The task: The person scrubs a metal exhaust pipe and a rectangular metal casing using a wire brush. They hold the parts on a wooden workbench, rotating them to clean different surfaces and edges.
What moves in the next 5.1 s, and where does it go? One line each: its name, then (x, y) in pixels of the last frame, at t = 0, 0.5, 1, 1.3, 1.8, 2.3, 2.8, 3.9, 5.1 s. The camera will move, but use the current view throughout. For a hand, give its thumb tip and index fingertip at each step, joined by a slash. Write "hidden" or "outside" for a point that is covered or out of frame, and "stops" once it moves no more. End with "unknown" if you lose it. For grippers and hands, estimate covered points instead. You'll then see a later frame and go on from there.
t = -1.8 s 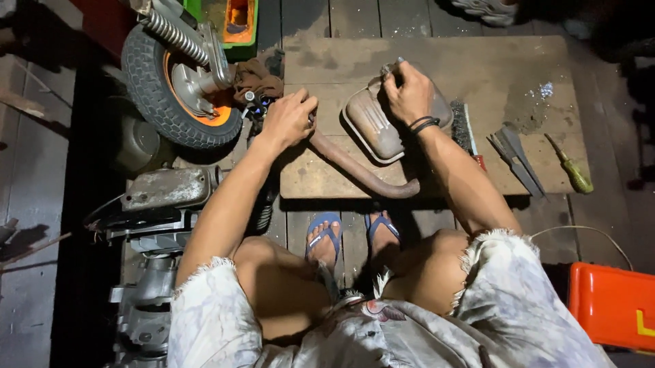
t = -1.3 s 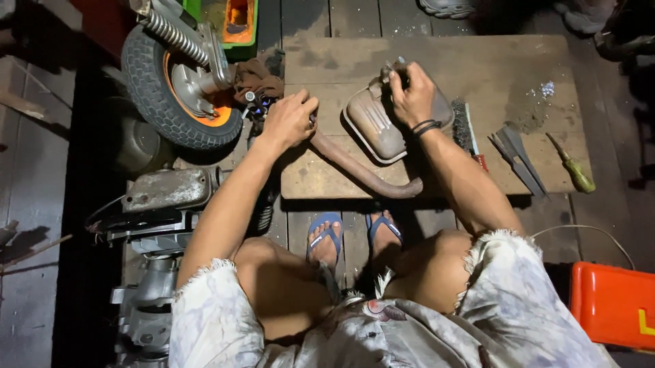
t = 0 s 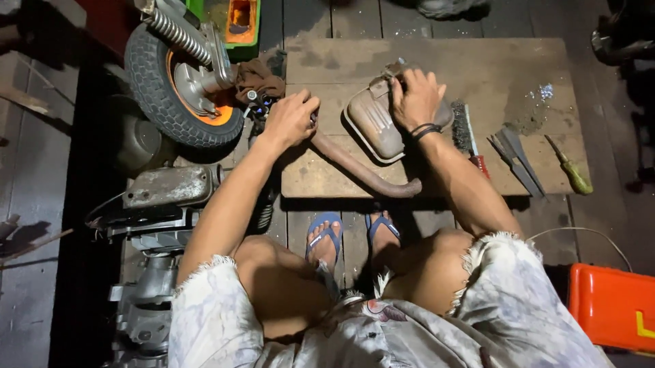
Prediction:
rusty muffler with curved exhaust pipe: (376, 125) (374, 124) (375, 125) (376, 124) (374, 123) (374, 123) (374, 125) (377, 121) (395, 120)
small metal scraper piece: (398, 66) (397, 66) (397, 67) (397, 66) (395, 66) (387, 74) (392, 75) (389, 71) (432, 91)
left hand: (313, 126)/(311, 109) (313, 127)/(310, 109) (313, 125)/(310, 108) (313, 125)/(311, 108) (313, 125)/(309, 109) (313, 126)/(310, 108) (315, 124)/(310, 110) (314, 124)/(310, 107) (374, 139)/(371, 140)
right hand: (395, 79)/(401, 83) (387, 78)/(395, 81) (401, 73)/(403, 78) (403, 72)/(405, 78) (399, 70)/(403, 78) (392, 75)/(401, 84) (395, 75)/(399, 81) (396, 72)/(401, 80) (437, 93)/(440, 91)

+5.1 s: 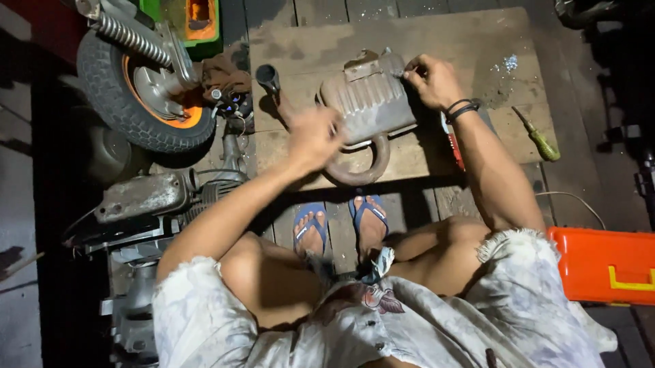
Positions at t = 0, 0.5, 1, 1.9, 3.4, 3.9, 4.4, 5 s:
rusty muffler with curved exhaust pipe: (364, 105) (367, 106) (357, 129) stops
small metal scraper piece: (400, 72) (418, 62) (421, 83) (402, 112) (418, 118) (415, 115) (419, 117) (421, 111)
left hand: (345, 127)/(343, 127) (355, 189)/(352, 169) (282, 179)/(306, 162) (327, 174)/(315, 157) (325, 172)/(314, 152) (323, 171)/(311, 157) stops
right hand: (405, 73)/(408, 71) (423, 61)/(427, 62) (427, 84)/(430, 81) (407, 105)/(421, 104) (421, 115)/(430, 113) (426, 112)/(434, 105) (429, 116)/(435, 110) (432, 108)/(439, 106)

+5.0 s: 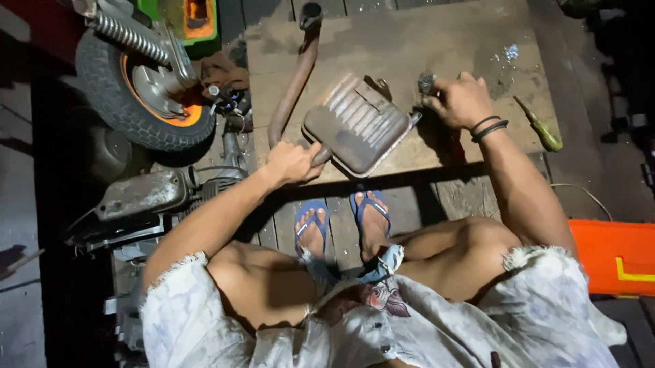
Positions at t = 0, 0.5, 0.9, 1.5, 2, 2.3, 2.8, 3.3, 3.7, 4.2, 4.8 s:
small metal scraper piece: (420, 104) (419, 107) (412, 109) (416, 112) (413, 96) (419, 109) (410, 101) (417, 114) (413, 106) (419, 90) (416, 99)
right hand: (431, 100)/(438, 98) (426, 104)/(434, 99) (418, 106)/(434, 105) (423, 111)/(433, 109) (419, 93)/(430, 86) (426, 110)/(436, 109) (414, 97)/(418, 101) (422, 109)/(426, 95) (418, 104)/(422, 107) (426, 90)/(438, 94) (423, 101)/(433, 99)

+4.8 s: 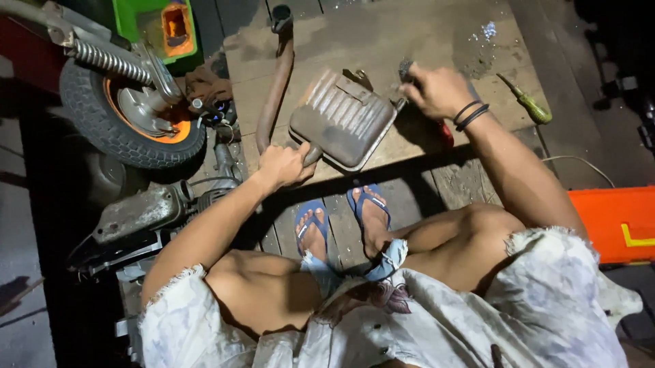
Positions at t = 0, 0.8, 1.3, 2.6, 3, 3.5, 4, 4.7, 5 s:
rusty muffler with curved exhaust pipe: (340, 120) (339, 120) (346, 120) (339, 123) (340, 118) (323, 50) (321, 72) stops
red-handled wire brush: (442, 128) (442, 128) (418, 86) (467, 62) (486, 62) (466, 76) stops
small metal scraper piece: (397, 89) (394, 91) (403, 102) hidden hidden hidden (414, 75) (373, 32) (380, 74)
left hand: (318, 167)/(301, 154) (315, 168)/(302, 154) (322, 105)/(301, 94) (281, 101)/(268, 94) (286, 93)/(272, 72) (259, 78)/(263, 36) (256, 59)/(251, 28) (255, 26)/(249, 1) (256, 29)/outside
right hand: (404, 90)/(414, 87) (398, 91)/(402, 85) (408, 102)/(420, 102) (467, 81)/(487, 88) (485, 82)/(502, 90) (474, 95)/(496, 99) (422, 76)/(428, 79) (382, 34)/(388, 36) (389, 76)/(392, 81)

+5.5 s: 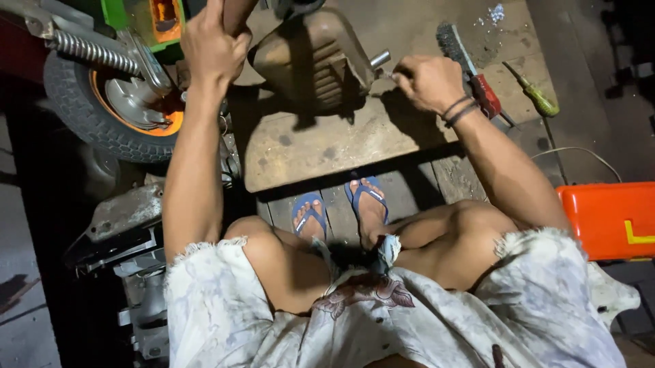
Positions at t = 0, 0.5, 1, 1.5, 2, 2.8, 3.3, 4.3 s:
small metal scraper piece: (386, 75) (386, 53) (385, 39) (391, 26) (378, 40) (372, 40) (373, 45) (370, 45)
left hand: (234, 33)/outside (237, 71)/(227, 46) (273, 48)/(219, 21) (253, 45)/(236, 54) (242, 50)/(231, 61) stops
right hand: (394, 72)/(404, 75) (391, 55)/(401, 63) (389, 40)/(393, 45) (395, 30)/(398, 39) (386, 40)/(393, 43) (377, 38)/(392, 38) (380, 41)/(391, 44) (372, 45)/(381, 40)

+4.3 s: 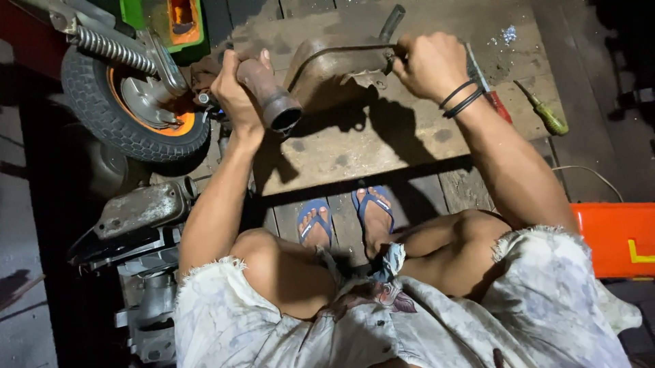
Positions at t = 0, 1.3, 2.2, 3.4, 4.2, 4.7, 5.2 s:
small metal scraper piece: (391, 58) (395, 50) (396, 57) (397, 54) (397, 59) (403, 58) (407, 58)
right hand: (393, 57)/(402, 54) (403, 45)/(412, 46) (399, 57)/(411, 56) (399, 52)/(414, 55) (400, 60)/(413, 59) (413, 57)/(420, 67) (416, 57)/(422, 60)

